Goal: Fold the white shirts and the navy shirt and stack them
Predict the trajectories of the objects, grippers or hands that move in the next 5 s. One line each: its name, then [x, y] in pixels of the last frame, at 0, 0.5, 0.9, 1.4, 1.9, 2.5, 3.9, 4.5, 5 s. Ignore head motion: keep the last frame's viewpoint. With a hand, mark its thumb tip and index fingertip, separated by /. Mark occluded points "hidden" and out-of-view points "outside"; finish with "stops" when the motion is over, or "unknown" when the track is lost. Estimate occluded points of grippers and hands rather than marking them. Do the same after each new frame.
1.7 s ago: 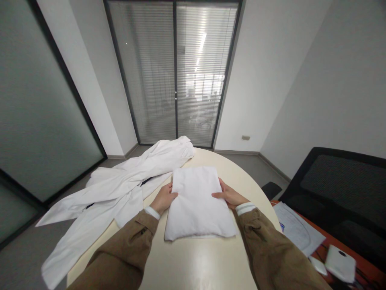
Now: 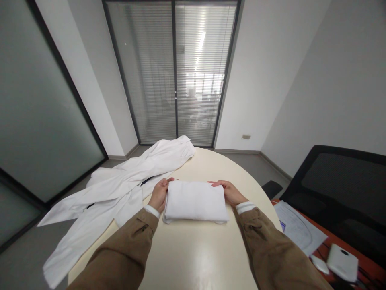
folded white shirt: [196, 201] [199, 202] [192, 204] [191, 207] [217, 185] [235, 172] [250, 180] stops
white long-sleeved button shirt: [130, 179] [130, 179] [130, 179] [130, 179] [130, 179] [130, 179] [139, 169] [139, 184] [153, 185]
left hand: [173, 185]/[164, 187] [192, 202]/[193, 188] [189, 201]/[188, 188] [181, 194]/[181, 183] [188, 200]/[185, 186] [187, 201]/[186, 187] [147, 158]/[148, 159] [185, 187]/[178, 170] [181, 186]/[182, 179]
right hand: [214, 190]/[213, 187] [214, 182]/[210, 181] [187, 210]/[186, 190] [191, 223]/[184, 206] [205, 189]/[208, 180] [221, 171]/[226, 169] [226, 178]/[224, 170] [224, 179]/[224, 170] [214, 180]/[214, 175]

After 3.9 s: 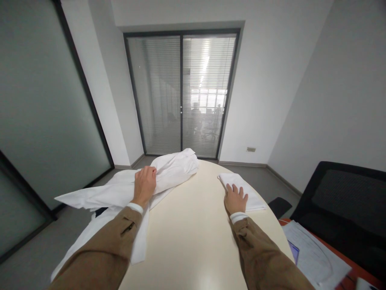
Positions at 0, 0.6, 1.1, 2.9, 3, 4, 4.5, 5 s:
white long-sleeved button shirt: [148, 181] [147, 196] [159, 197] [186, 207] [186, 207] [184, 205] [184, 200] [184, 201]
left hand: [156, 170]/[156, 171] [189, 200]/[183, 183] [186, 199]/[187, 192] [165, 186]/[169, 182] [166, 187]/[170, 182] [166, 205]/[167, 203] [150, 177]/[151, 179] [148, 181]/[148, 182]
right hand: [230, 193]/[228, 184] [227, 193]/[228, 184] [217, 195]/[217, 189] unknown

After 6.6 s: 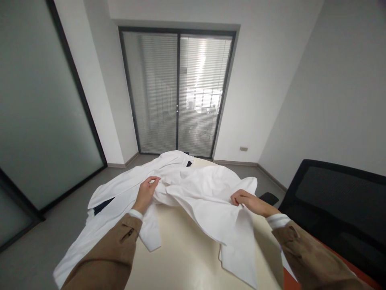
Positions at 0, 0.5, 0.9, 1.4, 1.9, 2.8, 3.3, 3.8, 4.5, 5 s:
white long-sleeved button shirt: [199, 197] [201, 214] [198, 214] [198, 220] [196, 220] [199, 232] [197, 225] [196, 222] [197, 221] [199, 223]
left hand: [161, 180]/[161, 181] [182, 256]/[179, 249] [168, 197]/[163, 192] [160, 188]/[159, 187] [162, 184]/[161, 178] [179, 192]/[173, 192] [177, 197]/[172, 187] unknown
right hand: [236, 203]/[239, 209] [213, 219]/[213, 212] [210, 272]/[189, 215] [214, 262]/[210, 252] [210, 200]/[201, 188] [213, 204]/[213, 204] [213, 176]/[213, 169] [213, 181]/[214, 180] [212, 170]/[214, 175] [217, 178]/[221, 180]

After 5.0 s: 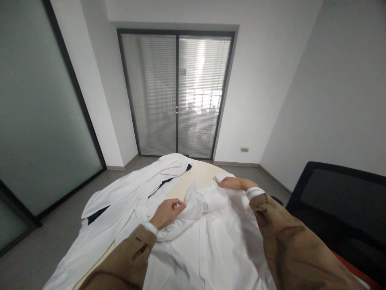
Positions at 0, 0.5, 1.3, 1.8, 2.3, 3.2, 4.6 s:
white long-sleeved button shirt: [200, 235] [201, 235] [194, 216] [193, 223] [195, 224] [191, 222] [188, 226]
left hand: [185, 206]/[183, 209] [185, 211]/[188, 198] [166, 182]/[166, 182] [166, 189]/[160, 188] [158, 187]/[162, 183] unknown
right hand: [219, 184]/[222, 186] [215, 187]/[221, 188] [218, 160]/[218, 159] [218, 176]/[219, 170] [239, 177]/[238, 177] [234, 176]/[238, 169] [185, 192]/[183, 193]

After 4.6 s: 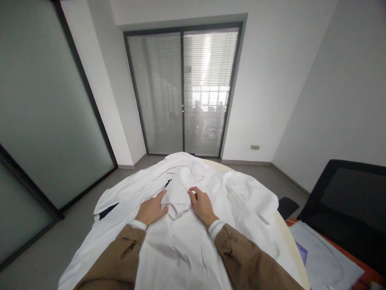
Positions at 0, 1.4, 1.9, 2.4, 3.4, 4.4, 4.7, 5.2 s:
white long-sleeved button shirt: [193, 226] [190, 229] [197, 226] [193, 231] [194, 237] [196, 235] [193, 230] [186, 222]
left hand: [164, 205]/[165, 191] [158, 181]/[143, 161] [185, 233]/[192, 242] [159, 199]/[162, 200] [161, 197]/[154, 187] [158, 196]/[154, 189] [158, 195]/[155, 187] [155, 193]/[156, 186]
right hand: [190, 191]/[188, 192] [183, 202]/[184, 186] [194, 187]/[191, 181] [190, 192]/[189, 179] [211, 234]/[204, 226] unknown

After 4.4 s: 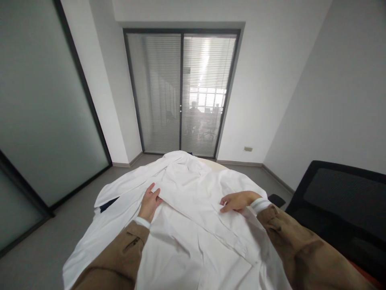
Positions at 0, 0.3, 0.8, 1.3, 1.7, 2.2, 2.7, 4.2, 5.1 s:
white long-sleeved button shirt: [194, 224] [192, 219] [185, 213] [187, 213] [186, 214] [186, 214] [191, 217] [201, 227] [201, 227]
left hand: [159, 189]/[155, 183] [159, 188]/[156, 182] [157, 187]/[157, 180] [159, 190]/[157, 182] [162, 193]/[164, 187] [170, 191]/[170, 187] [159, 191]/[158, 186] [158, 185]/[158, 181] [193, 227]/[197, 210]

